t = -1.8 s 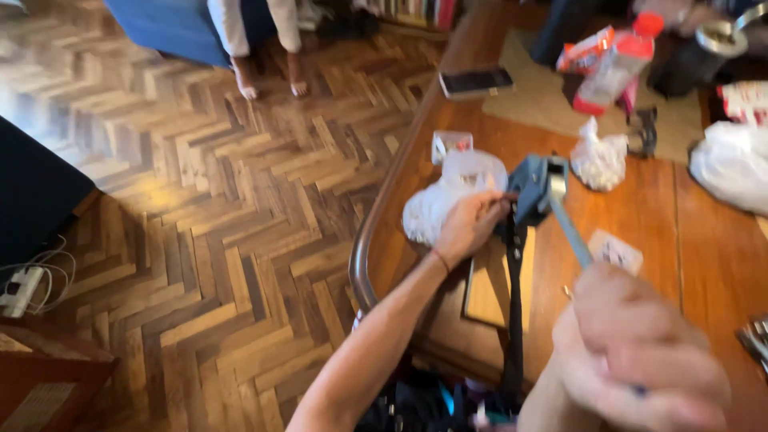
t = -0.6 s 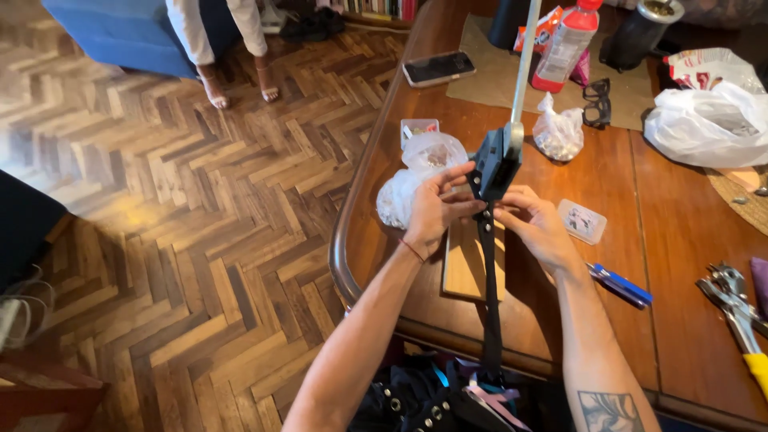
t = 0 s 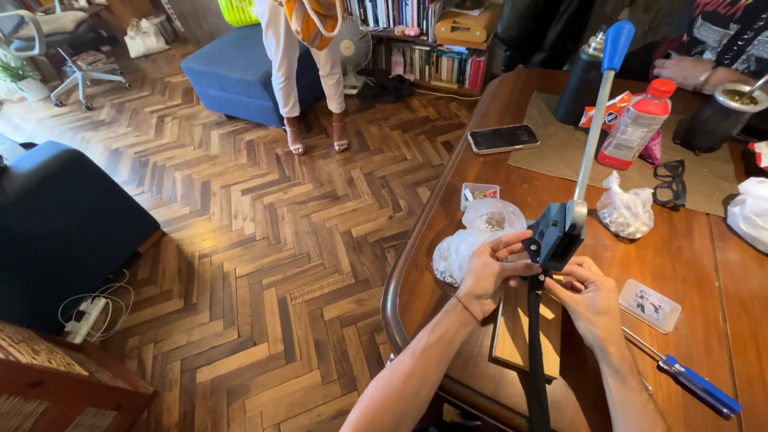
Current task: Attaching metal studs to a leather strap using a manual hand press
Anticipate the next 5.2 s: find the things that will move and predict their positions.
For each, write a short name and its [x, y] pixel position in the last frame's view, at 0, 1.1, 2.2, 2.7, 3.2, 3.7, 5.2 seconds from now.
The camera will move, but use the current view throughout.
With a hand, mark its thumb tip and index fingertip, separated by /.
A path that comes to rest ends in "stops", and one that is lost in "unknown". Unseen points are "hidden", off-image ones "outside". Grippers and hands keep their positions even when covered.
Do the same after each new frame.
black leather strap with metal studs: [534, 318] [531, 319] [528, 312] [535, 313] [531, 311] [530, 308] [571, 317]
left hand: [539, 270]/[530, 232] [541, 267]/[523, 230] [526, 271]/[522, 234] [532, 278]/[532, 265] [526, 274]/[532, 266] [527, 274]/[532, 266] [529, 281]/[528, 277]
right hand: [539, 279]/[544, 269] [536, 277]/[544, 268] [543, 279]/[555, 262] [547, 276]/[547, 270] [549, 274]/[546, 276] [548, 273]/[546, 271] [584, 292]/[577, 278]

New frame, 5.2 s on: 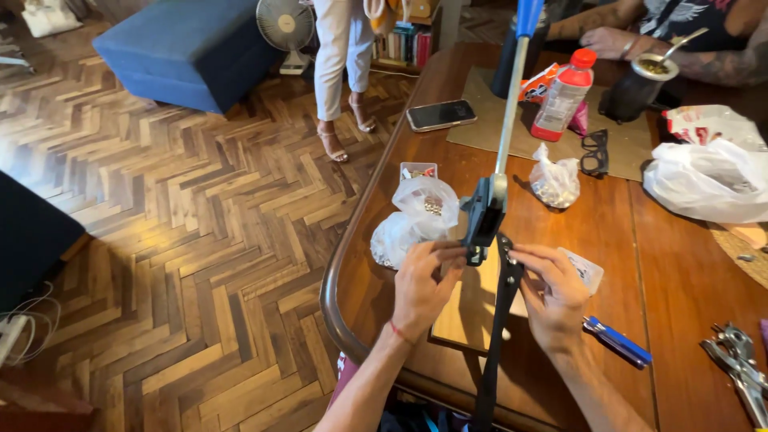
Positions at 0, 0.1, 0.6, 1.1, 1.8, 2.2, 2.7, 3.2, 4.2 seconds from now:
black leather strap with metal studs: [505, 294] [509, 307] [487, 328] [453, 354] [428, 362] [448, 340] [479, 301] [484, 285] [490, 287]
left hand: [465, 261]/[465, 258] [475, 278]/[474, 281] [489, 291]/[483, 280] [432, 359]/[436, 361] [402, 364]/[399, 368] [423, 323]/[410, 310] [462, 252]/[462, 233] [472, 219]/[471, 202] [475, 221]/[471, 205]
right hand: [516, 268]/[509, 255] [519, 288]/[517, 273] [504, 335]/[511, 305] [470, 349]/[478, 345] [446, 360]/[464, 354] [439, 356]/[455, 335] [470, 288]/[472, 286] [479, 253]/[482, 257] [483, 242]/[485, 247]

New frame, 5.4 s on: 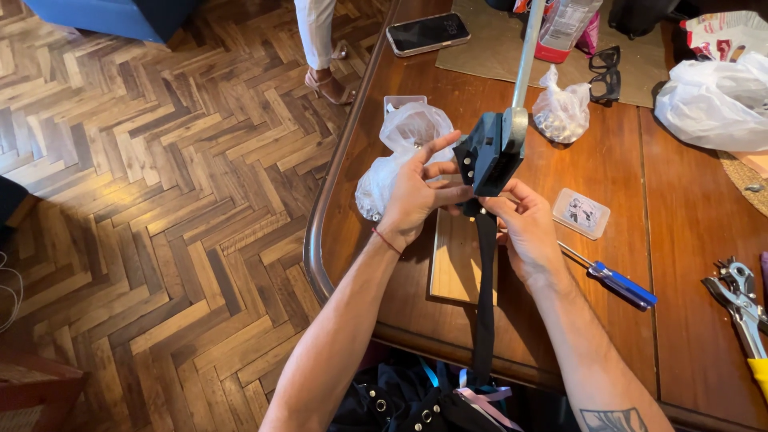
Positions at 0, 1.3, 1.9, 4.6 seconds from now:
left hand: [478, 192]/[460, 135] [479, 192]/[461, 134] [473, 182]/[458, 137] [491, 222]/[487, 164]
right hand: [477, 196]/[483, 193] [481, 202]/[489, 188] [485, 217]/[485, 201] unknown

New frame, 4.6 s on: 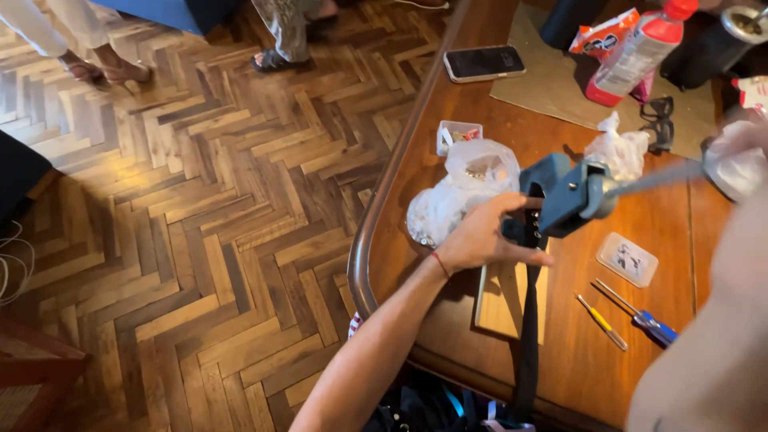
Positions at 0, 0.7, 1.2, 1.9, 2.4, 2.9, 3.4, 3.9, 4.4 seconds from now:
black leather strap with metal studs: [532, 274] [533, 275] [528, 271] [532, 269] [540, 308] [551, 335] [549, 343] [557, 349] [551, 344]
left hand: [550, 264]/[545, 205] [538, 239]/[534, 193] [536, 238]/[528, 197] [533, 224]/[525, 191] [553, 310]/[539, 281] [543, 346]/[539, 335] [541, 358]/[548, 346] [542, 356]/[547, 358] [539, 361]/[537, 359]

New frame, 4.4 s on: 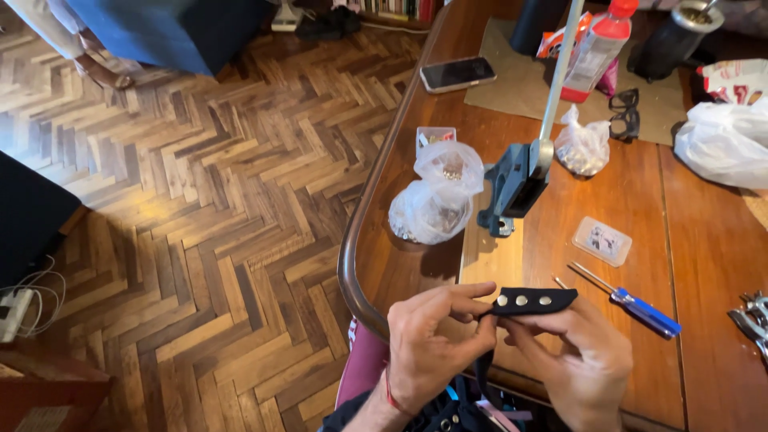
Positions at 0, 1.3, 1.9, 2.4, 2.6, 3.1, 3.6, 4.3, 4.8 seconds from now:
black leather strap with metal studs: [504, 302] [469, 327] [467, 320] [415, 326] [411, 324] [418, 308] [425, 325] [437, 322] [436, 373]
left hand: [491, 317]/[486, 312] [470, 347]/[449, 307] [471, 335]/[449, 293] [414, 315]/[389, 292] [408, 314]/[380, 296] [416, 308]/[396, 280] [419, 323]/[409, 293] [428, 329]/[430, 305] [375, 389]/[395, 395]
right hand: [504, 324]/[519, 324] [483, 338]/[487, 337] [518, 319]/[505, 303] [517, 220]/[529, 210] [511, 222]/[518, 212] [508, 226]/[518, 221] [512, 228]/[522, 223] [449, 361]/[451, 320] [482, 355]/[492, 352]

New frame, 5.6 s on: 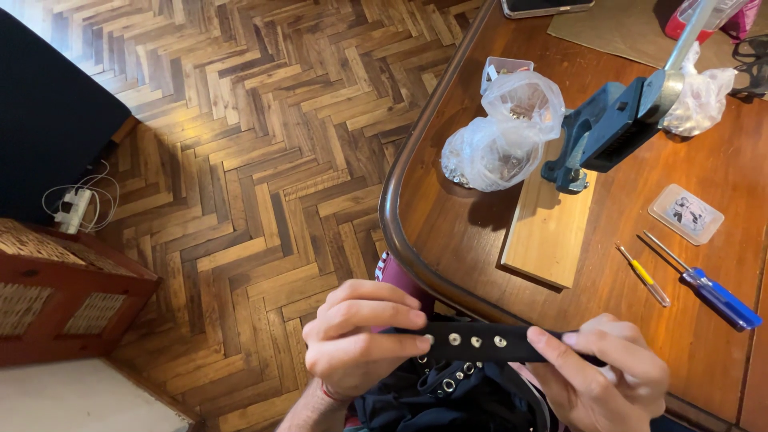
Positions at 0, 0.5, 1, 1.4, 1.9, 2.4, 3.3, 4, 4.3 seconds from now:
black leather strap with metal studs: [486, 342] [530, 233] [576, 191] [581, 197] [573, 199] [572, 204] [569, 205] [570, 209] [571, 211]
hand press with blue-tipped lever: [630, 116] [630, 116] [630, 116] [630, 116] [630, 116] [630, 116] [630, 116] [724, 103] outside
left hand: [414, 336]/[424, 341] [515, 172]/[514, 155] [569, 109]/[568, 90] [574, 113]/[569, 97] [570, 127]/[566, 112] [574, 127]/[577, 119] [586, 183]/[577, 166] stops
right hand: [518, 348]/[542, 335] [534, 261]/[533, 256] [581, 206]/[598, 190] [586, 199]/[593, 178] [572, 208]/[588, 179] [577, 202]/[592, 185] [692, 109]/[702, 93] unknown

